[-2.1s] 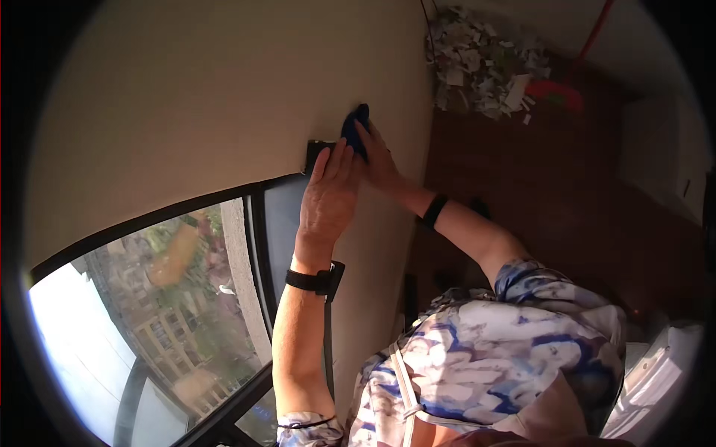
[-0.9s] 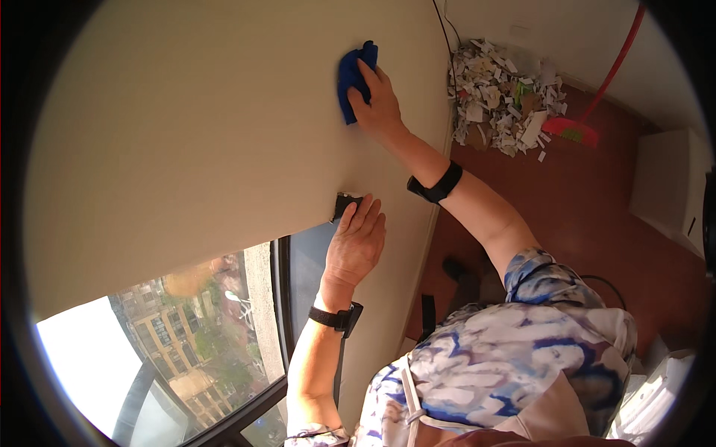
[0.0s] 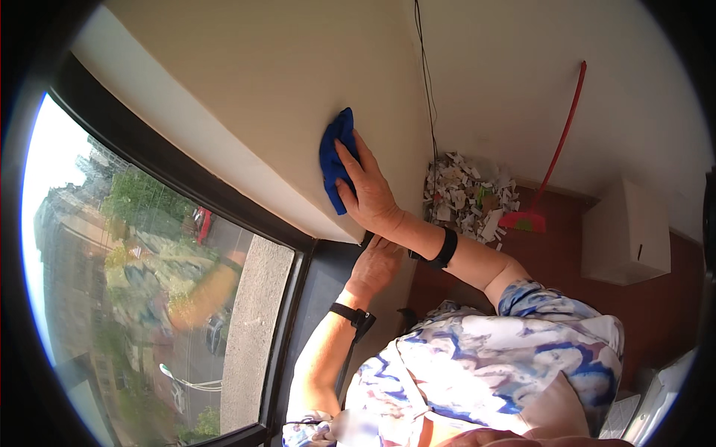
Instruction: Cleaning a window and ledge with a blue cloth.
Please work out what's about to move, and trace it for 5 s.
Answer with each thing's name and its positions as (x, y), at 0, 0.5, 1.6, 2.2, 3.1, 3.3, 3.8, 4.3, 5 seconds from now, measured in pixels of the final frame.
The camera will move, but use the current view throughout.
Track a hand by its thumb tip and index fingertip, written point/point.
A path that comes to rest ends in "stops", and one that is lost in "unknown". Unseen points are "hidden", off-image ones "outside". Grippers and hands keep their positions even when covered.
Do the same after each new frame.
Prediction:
blue cloth: (337, 159) (330, 127) (335, 109) (277, 58) (314, 118) (309, 117) (291, 150) (304, 155) (322, 134)
left hand: (399, 258)/(403, 245) (395, 216)/(403, 190) (384, 127)/(362, 95) (355, 79)/(300, 53) (364, 132)/(321, 126) (355, 138)/(318, 125) (331, 166)/(297, 167) (339, 173)/(312, 174) (352, 158)/(330, 147)
right hand: (336, 185)/(334, 144) (333, 157)/(319, 127) (353, 134)/(343, 115) (300, 106)/(287, 59) (335, 138)/(330, 133) (334, 134)/(327, 131) (325, 153)/(319, 156) (334, 154)/(328, 157) (347, 134)/(341, 139)

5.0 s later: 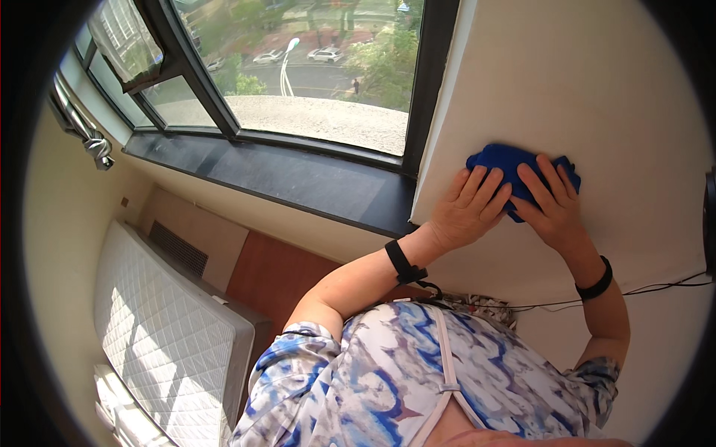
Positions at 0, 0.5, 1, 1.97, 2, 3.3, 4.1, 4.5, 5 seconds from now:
blue cloth: (519, 175) (574, 197) (604, 210) (614, 210) (616, 212) (624, 245) (621, 249) (634, 268) (555, 283)
left hand: (499, 211)/(506, 185) (539, 219)/(563, 204) (575, 230)/(601, 219) (586, 231)/(612, 225) (589, 233)/(615, 227) (585, 265)/(616, 253) (581, 263)/(612, 247) (585, 258)/(617, 242) (588, 263)/(618, 246)
right hand: (521, 204)/(514, 196) (559, 221)/(561, 212) (581, 221)/(596, 216) (595, 220)/(606, 218) (598, 222)/(609, 220) (610, 243)/(625, 245) (612, 249)/(633, 251) (632, 265)/(641, 271) (562, 279)/(567, 287)

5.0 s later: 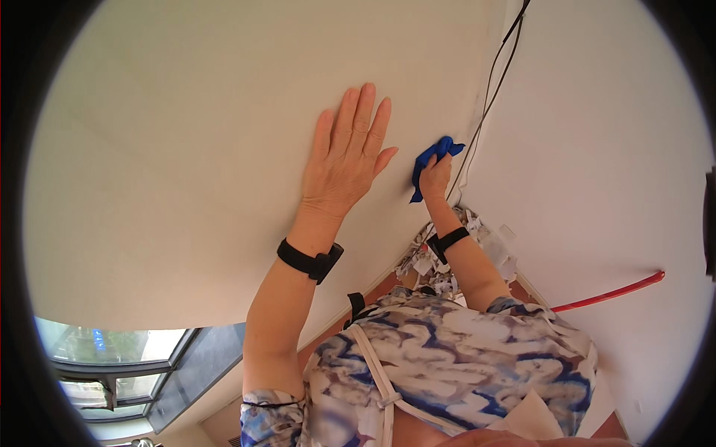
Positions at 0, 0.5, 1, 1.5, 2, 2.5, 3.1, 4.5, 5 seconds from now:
blue cloth: (433, 163) (382, 205) (348, 138) (325, 183) (304, 200) (256, 241) (261, 256) (268, 256) (304, 218)
left hand: (391, 147)/(384, 101) (389, 131)/(385, 87) (375, 185)/(363, 148) (315, 208)/(320, 182) (294, 232)/(288, 209) (264, 265)/(243, 252) (279, 280)/(248, 274) (283, 274)/(256, 264) (298, 250)/(290, 226)
right hand: (433, 154)/(446, 149) (375, 203)/(391, 192) (351, 167)/(361, 135) (343, 191)/(334, 184) (317, 211)/(310, 210) (270, 256)/(263, 255) (278, 267)/(272, 266) (286, 263)/(283, 260) (319, 228)/(318, 226)

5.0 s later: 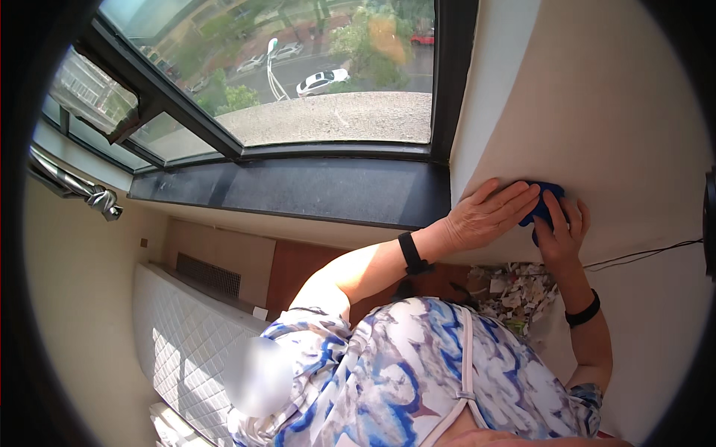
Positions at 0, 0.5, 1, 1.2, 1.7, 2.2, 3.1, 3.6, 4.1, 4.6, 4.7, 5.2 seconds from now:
blue cloth: (541, 203) (569, 209) (590, 212) (594, 224) (591, 236) (537, 244) (526, 247) (522, 235) (501, 212) (457, 213) (456, 214) (430, 264)
left hand: (509, 213)/(531, 197) (547, 217)/(569, 202) (573, 212)/(599, 210) (582, 214)/(607, 216) (590, 231)/(608, 230) (533, 239)/(552, 239) (515, 242)/(531, 240) (509, 242)/(522, 233) (483, 240)/(501, 223) (425, 227)/(432, 202) (424, 225)/(431, 203) (414, 249)/(426, 236)
right hand: (537, 218)/(541, 219) (566, 214)/(569, 214) (583, 224)/(587, 218) (582, 229)/(592, 223) (588, 235)/(597, 231) (525, 238)/(532, 236) (519, 244)/(518, 244) (515, 239)/(514, 237) (508, 221)/(506, 217) (437, 236)/(436, 220) (439, 232)/(437, 218) (441, 261)/(430, 253)

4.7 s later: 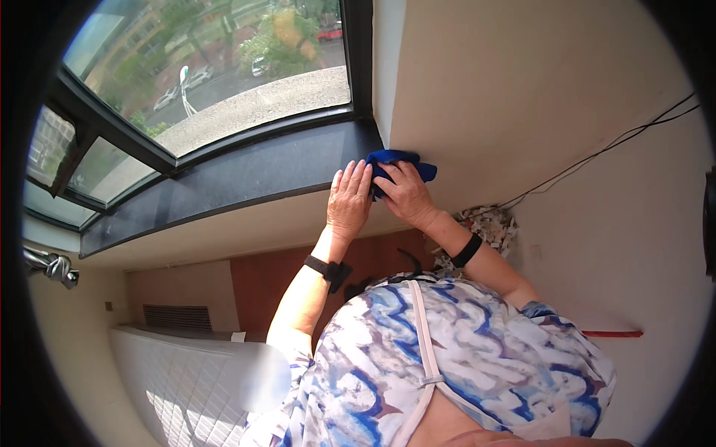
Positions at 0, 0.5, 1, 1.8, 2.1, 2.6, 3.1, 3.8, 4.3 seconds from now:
blue cloth: (398, 170) (385, 229) (384, 164) (391, 160) (368, 157) (350, 148) (351, 142) (368, 136) (383, 145)
left hand: (368, 192)/(369, 165) (365, 218)/(372, 201) (357, 161)/(353, 140) (378, 167)/(366, 137) (357, 168)/(343, 140) (345, 177)/(334, 153) (342, 168)/(342, 144) (357, 163)/(362, 139) (378, 178)/(379, 152)
right hand: (386, 193)/(380, 179) (396, 222)/(382, 218) (386, 175)/(372, 158) (395, 174)/(382, 152) (374, 167)/(358, 148) (354, 160)/(339, 144) (356, 162)/(356, 140) (371, 159)/(373, 133) (391, 179)/(390, 149)

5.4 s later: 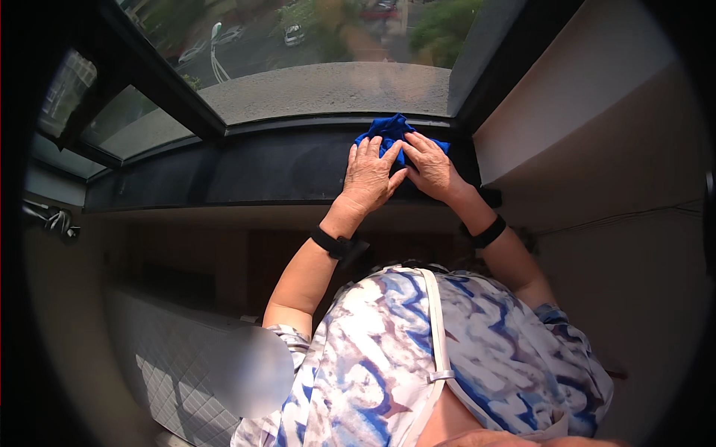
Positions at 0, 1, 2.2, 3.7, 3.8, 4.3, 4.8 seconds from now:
blue cloth: (397, 142) (415, 151) (443, 124) hidden hidden (538, 25) (479, 88)
left hand: (403, 172)/(396, 141) (401, 155)/(393, 140) (440, 132)/(435, 120) unknown
right hand: (405, 168)/(400, 143) (452, 163)/(448, 154) (444, 165)/(443, 155) (442, 165)/(440, 157) (439, 167)/(439, 157) (438, 169)/(438, 159) (436, 169)/(437, 165)

